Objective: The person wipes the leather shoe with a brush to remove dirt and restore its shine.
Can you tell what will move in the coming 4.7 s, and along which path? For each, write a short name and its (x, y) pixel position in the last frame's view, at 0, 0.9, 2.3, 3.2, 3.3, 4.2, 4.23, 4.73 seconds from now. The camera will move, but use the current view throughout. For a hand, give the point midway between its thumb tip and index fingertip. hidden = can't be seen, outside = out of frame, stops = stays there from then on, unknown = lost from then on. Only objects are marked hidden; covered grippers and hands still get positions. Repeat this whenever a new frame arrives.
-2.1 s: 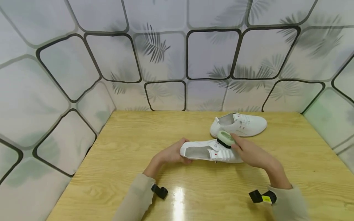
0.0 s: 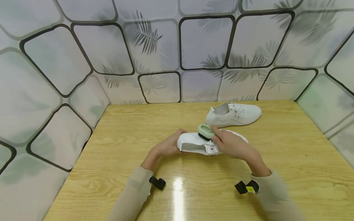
pale green shoe brush: (211, 134) (221, 133) (193, 134) (206, 136) (214, 133) (243, 136) (246, 136) (249, 139)
right hand: (213, 130) (218, 130) (196, 132) (208, 132) (214, 131) (239, 132) (241, 133) (242, 135)

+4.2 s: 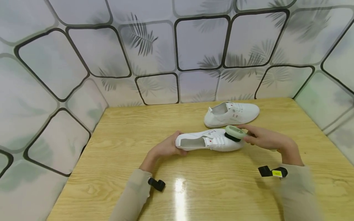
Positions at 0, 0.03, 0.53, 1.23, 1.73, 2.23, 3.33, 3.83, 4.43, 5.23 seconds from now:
pale green shoe brush: (241, 135) (244, 135) (247, 138) (241, 142) (242, 141) (244, 137) (246, 138) (245, 137) (247, 142) (252, 140)
right hand: (237, 132) (239, 132) (240, 134) (238, 137) (236, 138) (237, 136) (240, 137) (242, 137) (243, 137) (245, 136)

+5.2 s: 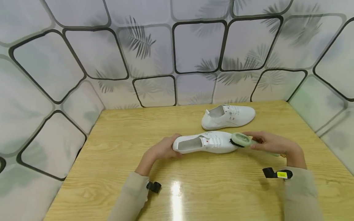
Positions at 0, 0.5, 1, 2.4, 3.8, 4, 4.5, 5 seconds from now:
white leather shoe: (206, 142) (208, 144) (205, 152) (208, 146) (204, 144) stops
pale green shoe brush: (249, 142) (240, 134) (195, 137) (210, 134) (249, 140) (249, 135) (250, 143) (247, 143)
right hand: (242, 138) (234, 131) (194, 133) (209, 131) (246, 137) (245, 135) (248, 131) (246, 142)

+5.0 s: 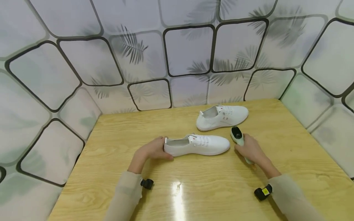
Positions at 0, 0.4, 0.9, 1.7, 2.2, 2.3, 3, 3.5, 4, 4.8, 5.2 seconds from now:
white leather shoe: (197, 145) (197, 146) (197, 146) (195, 149) (167, 155) (162, 154) (135, 141) (132, 134) (132, 135) stops
pale green shoe brush: (240, 141) (240, 143) (240, 145) (243, 149) stops
left hand: (172, 150) (172, 149) (172, 150) (169, 156) (149, 174) (145, 176) (132, 165) (129, 157) (129, 162) (174, 153) (175, 145)
right hand: (239, 141) (238, 147) (239, 149) (224, 145) (188, 147) (181, 145) (139, 142) (134, 142) (139, 153) (198, 143) (216, 140)

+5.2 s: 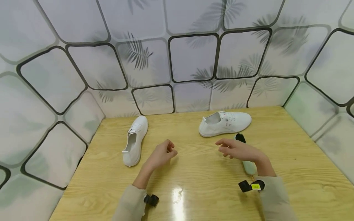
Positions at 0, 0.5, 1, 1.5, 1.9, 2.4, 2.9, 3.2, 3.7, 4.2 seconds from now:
white leather shoe: (225, 123) (225, 123) (225, 123) (226, 123) (217, 125) (201, 132) (196, 141) (197, 145) stops
pale green shoe brush: (248, 163) (248, 163) (248, 163) (248, 163) (248, 163) (248, 163) (248, 163) (248, 163) (248, 163) (243, 154)
left hand: (176, 149) (190, 129) (203, 125) (205, 125) (197, 129) (182, 140) (175, 149) stops
right hand: (217, 146) (232, 141) (245, 145) (246, 146) (245, 146) (243, 146) (245, 147) (245, 149) (244, 152) (242, 153)

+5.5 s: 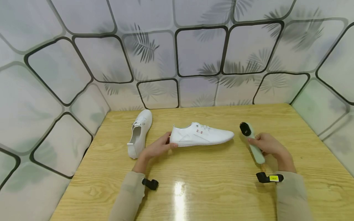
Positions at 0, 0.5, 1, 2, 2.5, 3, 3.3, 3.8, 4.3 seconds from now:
pale green shoe brush: (253, 144) (239, 136) (199, 132) (183, 138) (184, 137) (184, 137) (191, 133) (196, 134) (201, 132)
right hand: (251, 143) (235, 132) (200, 133) (185, 139) (186, 138) (187, 138) (192, 135) (196, 135) (200, 134)

